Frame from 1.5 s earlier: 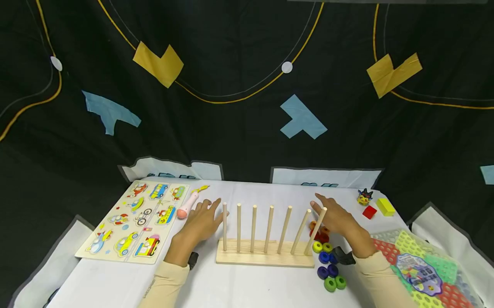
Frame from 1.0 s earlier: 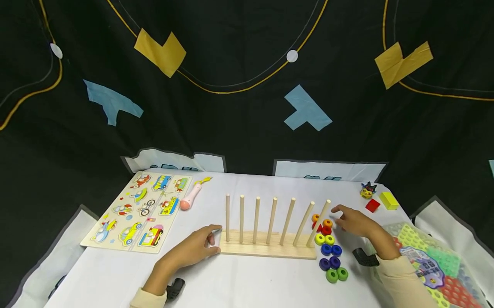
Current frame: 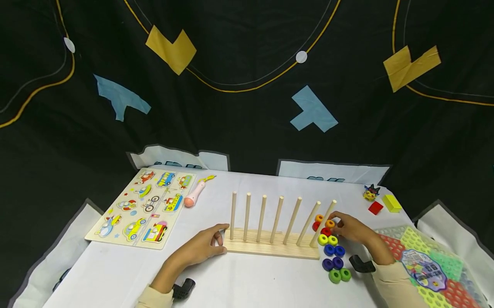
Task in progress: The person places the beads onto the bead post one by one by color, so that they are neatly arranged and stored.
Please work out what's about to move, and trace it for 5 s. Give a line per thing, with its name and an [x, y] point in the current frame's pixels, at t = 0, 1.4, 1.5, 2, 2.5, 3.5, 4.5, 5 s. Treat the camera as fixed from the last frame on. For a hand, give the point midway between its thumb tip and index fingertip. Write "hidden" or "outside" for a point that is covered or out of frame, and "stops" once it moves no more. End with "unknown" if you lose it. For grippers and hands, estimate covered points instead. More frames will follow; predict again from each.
orange wooden bead: [330, 224] [333, 165] [318, 163] [250, 181] [236, 189] [231, 238] stops
right hand: [323, 225] [326, 167] [310, 166] [244, 184] [228, 193] [246, 183] [317, 208] [311, 218]

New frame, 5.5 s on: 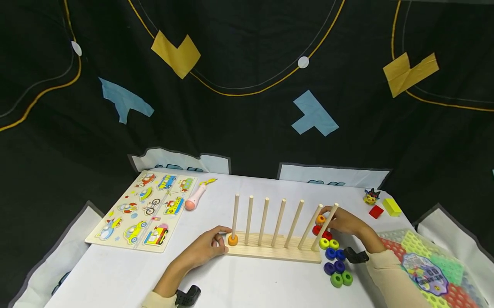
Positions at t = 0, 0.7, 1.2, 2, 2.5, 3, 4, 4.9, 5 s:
orange wooden bead: [320, 220] [313, 177] [265, 178] [237, 190] [233, 236] stops
blue wooden bead: [340, 255] [340, 255] [340, 255] [340, 255] [340, 255] [340, 255] [342, 255] [353, 237] [359, 225]
right hand: [313, 219] [305, 180] [258, 182] [232, 193] [235, 190] [313, 173] [335, 250] [343, 236] [348, 224]

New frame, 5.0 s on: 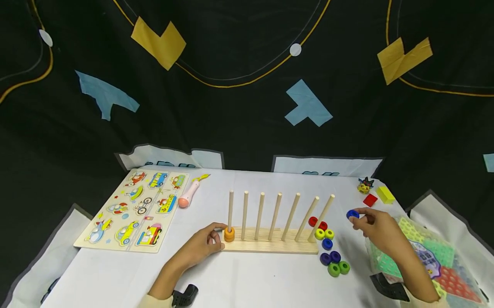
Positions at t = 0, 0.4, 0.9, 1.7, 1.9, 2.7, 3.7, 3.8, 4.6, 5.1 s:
blue wooden bead: [353, 215] [350, 181] [281, 176] [247, 191] [246, 190] [243, 237] stops
blue wooden bead: [326, 244] [326, 244] [326, 244] [326, 244] [326, 244] [326, 244] [326, 245] [325, 246] [329, 237] [344, 201]
right hand: [342, 214] [340, 182] [275, 180] [240, 192] [239, 192] [295, 188] [317, 240] [316, 241] [318, 236] [333, 201]

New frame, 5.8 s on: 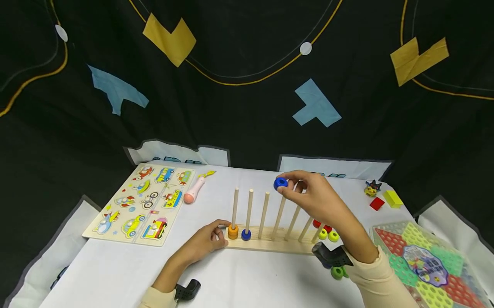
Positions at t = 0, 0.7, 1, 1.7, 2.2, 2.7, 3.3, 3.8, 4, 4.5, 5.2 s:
blue wooden bead: [280, 184] [254, 187] [252, 188] [247, 229] stops
yellow wooden bead: [333, 236] [333, 236] [333, 236] [333, 236] [333, 236] [333, 236] [332, 236] [333, 236] [339, 230] [353, 201] [290, 186]
right hand: [273, 186] [246, 189] [244, 190] [259, 188] [332, 197] [329, 227] [324, 236] [326, 235] [330, 229] [344, 202] [284, 190]

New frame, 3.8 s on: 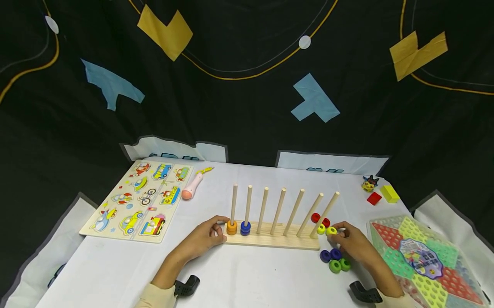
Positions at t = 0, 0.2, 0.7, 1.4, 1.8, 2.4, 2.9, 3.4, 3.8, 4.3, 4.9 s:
yellow wooden bead: [331, 231] [337, 226] [351, 197] [289, 182] [268, 185] [264, 201] [258, 232] stops
yellow wooden bead: [321, 229] [321, 229] [321, 229] [321, 229] [321, 229] [321, 229] [321, 229] [321, 229] [321, 229] [321, 228] [334, 213]
right hand: [324, 231] [328, 225] [343, 198] [284, 187] [262, 190] [260, 189] [300, 178] [332, 218] [318, 227] [312, 229] [325, 212]

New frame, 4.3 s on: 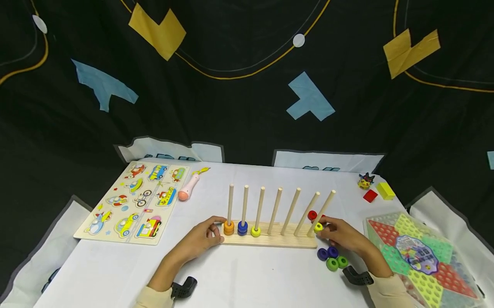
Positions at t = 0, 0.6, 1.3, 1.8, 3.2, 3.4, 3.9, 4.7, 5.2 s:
yellow wooden bead: [318, 227] [330, 211] [303, 172] [265, 185] [256, 226] stops
red wooden bead: [323, 222] [323, 222] [323, 222] [323, 222] [323, 222] [323, 222] [324, 218] [331, 211] [346, 189]
right hand: [309, 227] [321, 210] [295, 175] [257, 189] [331, 181] [338, 194] [317, 218] [322, 212] [336, 190]

